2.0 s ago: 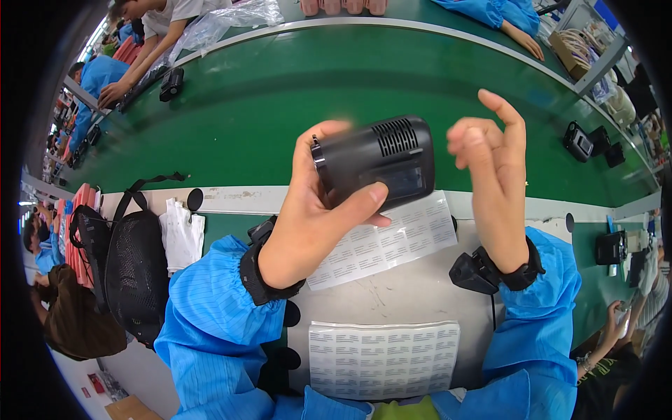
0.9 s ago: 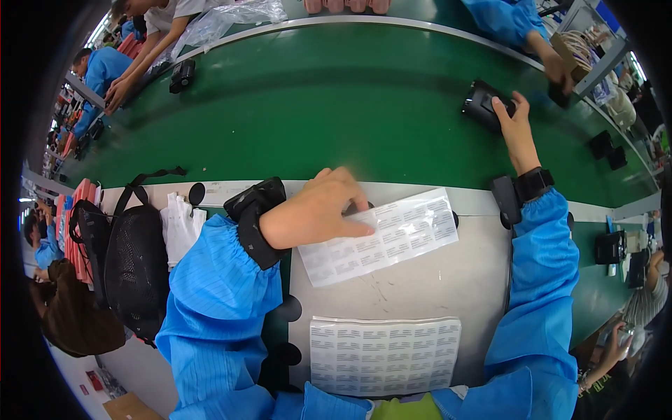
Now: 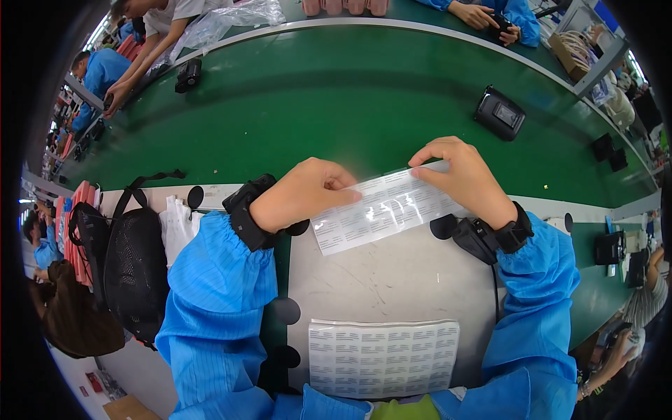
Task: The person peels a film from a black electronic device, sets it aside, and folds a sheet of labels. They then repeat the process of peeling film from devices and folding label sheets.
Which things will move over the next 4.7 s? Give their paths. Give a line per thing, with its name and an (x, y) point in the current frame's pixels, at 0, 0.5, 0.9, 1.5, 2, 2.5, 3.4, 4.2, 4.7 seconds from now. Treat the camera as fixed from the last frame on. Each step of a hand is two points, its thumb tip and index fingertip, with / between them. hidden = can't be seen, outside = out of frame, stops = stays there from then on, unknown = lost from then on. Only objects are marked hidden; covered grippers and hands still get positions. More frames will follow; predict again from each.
black electronic device: (189, 76) (189, 76) (189, 76) (189, 76) (189, 76) (214, 63) (422, 158) (384, 151) (378, 155)
narrow label sheet: (382, 209) (376, 207) (384, 221) (388, 221) (392, 251) stops
small clear label: hidden hidden hidden hidden (389, 150) (392, 130) hidden (411, 182) (403, 184)
left hand: (359, 198)/(354, 196) (356, 195)/(351, 194) (365, 209)/(361, 203) (359, 209)/(353, 207) (337, 139)/(320, 121) (233, 70)/(200, 60) (358, 120)/(380, 117) (400, 197)/(366, 115) (392, 194)/(360, 118)
right hand: (418, 174)/(417, 164) (408, 173)/(408, 159) (398, 198)/(389, 151) (404, 208)/(390, 159) (404, 161)/(399, 150) (399, 154)/(397, 135) (436, 143)/(469, 86) (423, 193)/(443, 183) (414, 191)/(439, 192)

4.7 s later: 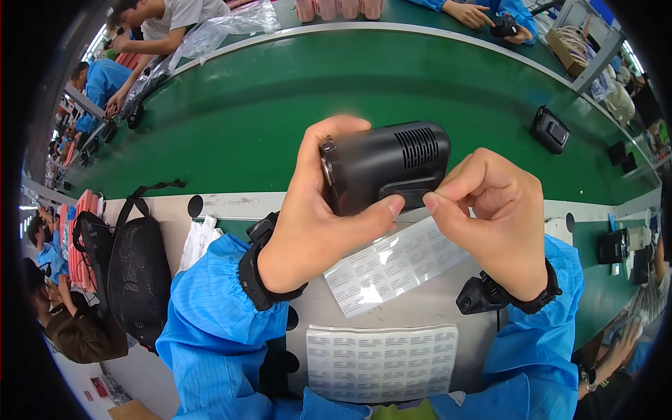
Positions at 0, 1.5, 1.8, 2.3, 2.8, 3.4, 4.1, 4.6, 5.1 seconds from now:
black electronic device: (384, 168) (452, 111) (473, 113) (473, 113) (473, 113) (473, 113) hidden hidden hidden
narrow label sheet: (397, 265) (397, 265) (399, 259) (405, 250) (404, 246) stops
small clear label: (412, 197) (456, 112) hidden hidden hidden hidden hidden hidden hidden
left hand: (400, 208)/(364, 126) (388, 219)/(371, 174) (366, 263)/(358, 235) (365, 231)/(362, 213) (362, 229)/(357, 212) (362, 222)/(354, 212) stops
right hand: (424, 204)/(450, 205) (452, 110)/(464, 90) (491, 102)/(519, 78) (418, 229)/(417, 209) (419, 220)/(419, 203) stops

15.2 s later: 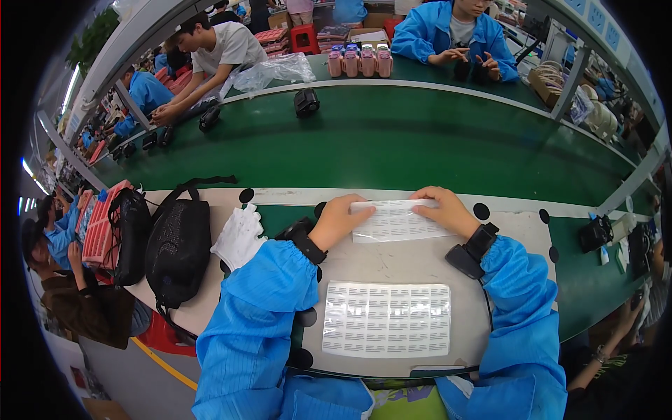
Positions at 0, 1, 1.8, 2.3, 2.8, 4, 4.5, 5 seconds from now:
black electronic device: (307, 102) (307, 102) (307, 102) (307, 102) (307, 102) (400, 151) (397, 144) (397, 143)
small clear label: hidden hidden hidden hidden hidden (431, 145) (417, 169) (416, 169)
right hand: (415, 209)/(414, 201) (421, 197)/(421, 189) (414, 202)/(414, 198) (418, 195)/(419, 191) (423, 148)/(419, 147) (447, 146)/(447, 128) (429, 169)/(435, 166) unknown

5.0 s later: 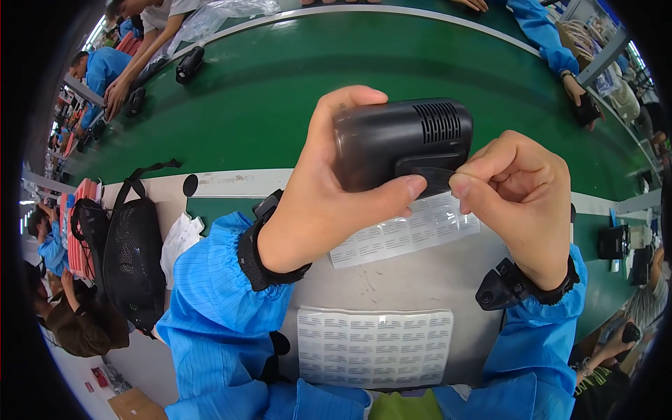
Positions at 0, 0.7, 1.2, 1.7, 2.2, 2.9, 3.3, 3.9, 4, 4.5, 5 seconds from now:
black electronic device: (402, 147) (402, 147) (409, 162) (485, 95) (539, 108) stops
narrow label sheet: (403, 229) (403, 229) (403, 229) (403, 229) (407, 219) (445, 165) (420, 168) (373, 197) (370, 195) (359, 200) (371, 200)
left hand: (414, 189)/(377, 89) (417, 187)/(373, 91) (398, 152)/(390, 107) (395, 219)/(387, 173) (381, 219)/(371, 197) (393, 163)/(392, 157) (362, 159)/(362, 157) (372, 198)/(368, 177) (368, 198)/(358, 178) (376, 204)/(367, 178) (372, 168)/(368, 165)

